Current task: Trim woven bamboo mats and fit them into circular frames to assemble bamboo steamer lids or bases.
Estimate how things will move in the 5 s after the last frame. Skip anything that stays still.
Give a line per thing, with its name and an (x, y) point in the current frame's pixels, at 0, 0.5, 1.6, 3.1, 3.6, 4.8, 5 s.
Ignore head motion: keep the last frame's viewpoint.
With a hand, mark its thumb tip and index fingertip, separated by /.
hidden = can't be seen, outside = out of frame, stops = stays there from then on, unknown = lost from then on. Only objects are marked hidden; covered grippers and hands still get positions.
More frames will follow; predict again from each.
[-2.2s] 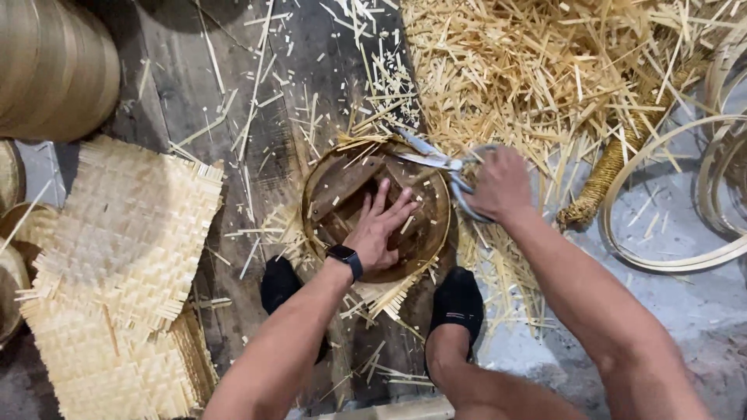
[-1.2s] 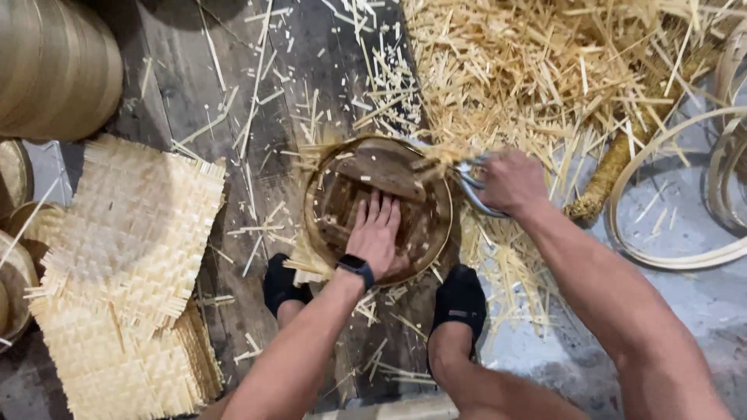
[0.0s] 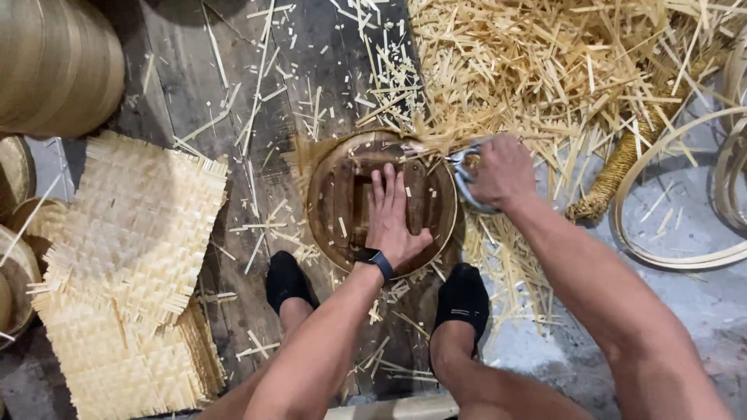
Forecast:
large metal scissors: (456, 161) (465, 165) (471, 165) (507, 144) (542, 155) stops
round dark wooden mold: (382, 204) (377, 207) (377, 206) (370, 215) (385, 222) (380, 208) (379, 202)
round woven bamboo tray: (382, 204) (377, 208) (376, 206) (369, 214) (386, 217) (376, 211) (372, 207)
left hand: (425, 233)/(397, 170) (395, 262)/(411, 197) (419, 253)/(398, 197) (384, 250)/(386, 235) (425, 159)/(417, 154) (315, 228)/(313, 237) (317, 233)/(316, 238)
right hand: (464, 169)/(489, 157) (488, 176)/(503, 177) (480, 181)/(510, 167) (512, 169)/(529, 163) (453, 213)/(460, 213) (440, 240)/(444, 240) (444, 230)/(448, 228)

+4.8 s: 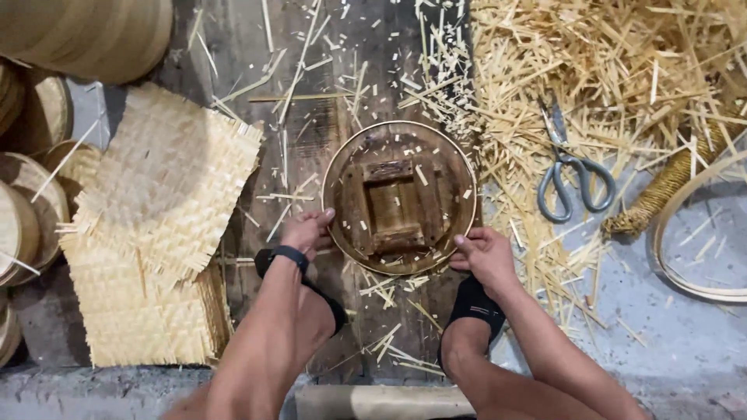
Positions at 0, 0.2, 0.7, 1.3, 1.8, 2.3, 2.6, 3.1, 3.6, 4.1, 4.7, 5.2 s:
round dark wooden mold: (399, 198) (399, 191) (401, 179) (404, 186) (459, 194) (685, 211) (672, 233) (440, 191) (407, 185) (407, 185) hidden hidden
round woven bamboo tray: (399, 198) (397, 194) (401, 183) (401, 187) (409, 177) (409, 204) outside outside outside hidden hidden hidden
square woven bamboo mat: (169, 181) (169, 181) (169, 181) (169, 181) (169, 181) (169, 181) (169, 181) (169, 181) (171, 198) (141, 157) (328, 152) (392, 180)
left hand: (331, 211)/(328, 220) (333, 216)/(332, 221) (378, 249)/(372, 251) (329, 188)/(331, 193) (368, 196)/(356, 173) (385, 252)/(385, 242) (407, 60)/(383, 71) (354, 178)/(339, 168) (246, 213)/(232, 212) (157, 175)/(151, 178) (354, 239)/(358, 222) (328, 195)/(319, 196)
right hand: (456, 237)/(460, 237) (462, 227)/(466, 226) (472, 213)/(478, 215) (354, 211)/(374, 184) (484, 210)/(464, 189) outside/(725, 198) (744, 276)/(707, 224) (535, 202)/(501, 189) (503, 229)/(492, 229) (500, 219)/(487, 222) (532, 193)/(500, 193) (481, 204)/(488, 199)

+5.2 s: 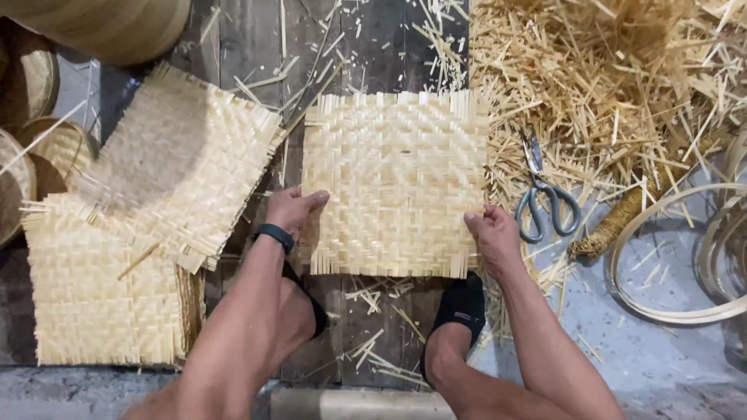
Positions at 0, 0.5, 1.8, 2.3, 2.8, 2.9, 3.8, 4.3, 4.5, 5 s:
square woven bamboo mat: (394, 184) (370, 168) (416, 167) (398, 172) stops
thin bamboo hoop: (689, 253) (689, 253) (726, 261) outside (413, 128) (414, 136) (395, 162) (397, 167) (403, 174) (403, 187)
left hand: (322, 194)/(312, 194) (324, 191)/(312, 196) (334, 185)/(317, 189) (353, 193)/(305, 153) (283, 122)/(322, 126) (280, 126)/(314, 127) (314, 172)/(315, 151) (323, 177)/(318, 157) (327, 181)/(322, 167) (325, 194)/(323, 185)
right hand: (467, 217)/(473, 214) (383, 226)/(390, 186) (636, 279)/(640, 277) (701, 305)/(713, 304) (544, 154)/(617, 79) (531, 123)/(574, 75) (471, 153)/(482, 148) (477, 157)/(485, 155) (480, 164)/(489, 161) (479, 179)/(487, 177)

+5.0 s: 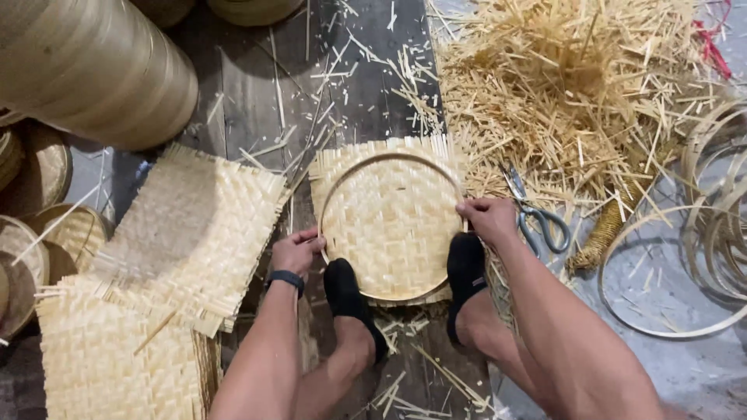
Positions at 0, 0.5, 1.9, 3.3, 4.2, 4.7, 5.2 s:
large metal scissors: (525, 209) (525, 209) (525, 209) (525, 209) (502, 221) (466, 198) (475, 201)
round dark wooden mold: hidden hidden hidden (406, 221) (397, 216) (389, 222) (387, 222)
square woven bamboo mat: (389, 222) (399, 193) (398, 204) (420, 206) (411, 198) (402, 205) (400, 203)
left hand: (322, 239)/(319, 232) (382, 156)/(373, 139) (335, 167)/(332, 177) (318, 193)/(343, 205) (439, 233)/(406, 182) (432, 195)/(380, 196) (439, 224)/(390, 201)
right hand: (459, 207)/(467, 205) (373, 290)/(377, 235) (449, 159)/(446, 175) (483, 188)/(461, 197) (495, 240)/(513, 232) (482, 212)/(494, 208) (482, 212)/(498, 210)

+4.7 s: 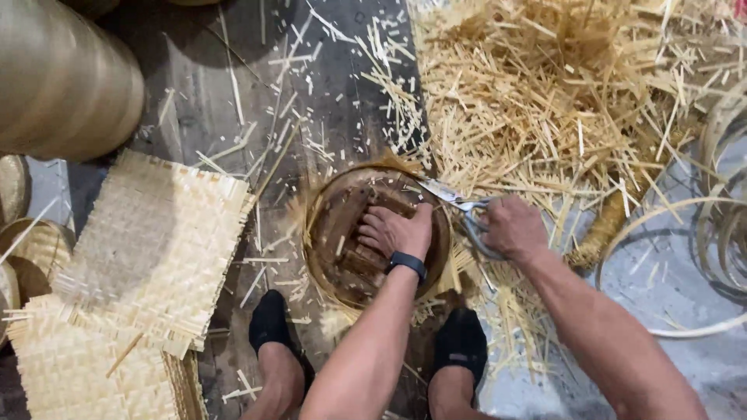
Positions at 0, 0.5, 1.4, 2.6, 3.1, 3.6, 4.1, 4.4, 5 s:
large metal scissors: (463, 205) (474, 208) (463, 200) (448, 192) (444, 189) (433, 187) (441, 198) (443, 201) (433, 193)
left hand: (423, 206)/(366, 207) (430, 240)/(376, 214) (417, 285)/(395, 229) (419, 236)/(364, 203) (418, 264)/(384, 209) (400, 281)/(387, 217) (414, 237)/(359, 217) (419, 258)/(373, 219) (407, 285)/(382, 229)
right hand: (483, 221)/(497, 214) (482, 221)/(501, 217) (465, 220)/(494, 210) (471, 206)/(486, 196) (459, 206)/(484, 193) (449, 199)/(466, 185) (452, 204)/(471, 195) (446, 209)/(469, 191) (454, 205)/(470, 196)

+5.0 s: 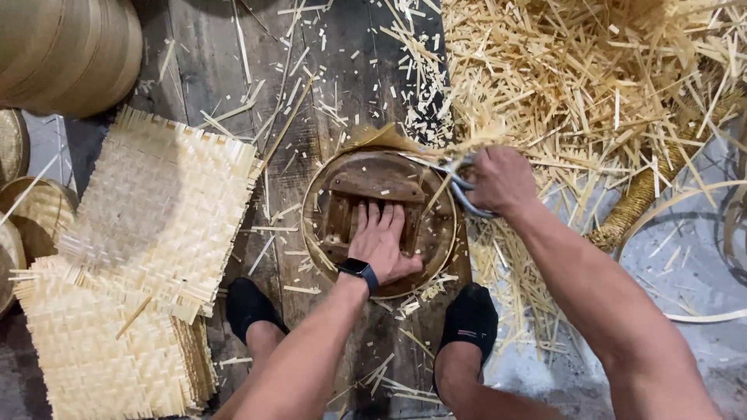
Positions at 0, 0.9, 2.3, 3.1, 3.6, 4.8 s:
large metal scissors: (449, 169) (441, 166) (534, 157) stops
round dark wooden mold: (379, 223) (378, 227) (385, 242) (384, 242) (375, 242) (386, 213)
square woven bamboo mat: (379, 223) (378, 227) (385, 242) (384, 242) (375, 242) (386, 213)
thin bamboo hoop: (379, 223) (378, 227) (380, 243) (380, 243) (375, 242) (386, 213)
left hand: (417, 264)/(394, 205) (383, 287)/(404, 228) (431, 172)/(424, 166) (410, 165)/(401, 163) (312, 207)/(308, 205) (309, 209)/(310, 211)
right hand: (470, 183)/(488, 174) (459, 179)/(475, 160) (451, 238)/(459, 232) (451, 236)/(455, 236) (443, 261)/(446, 261) (377, 250)/(385, 220)

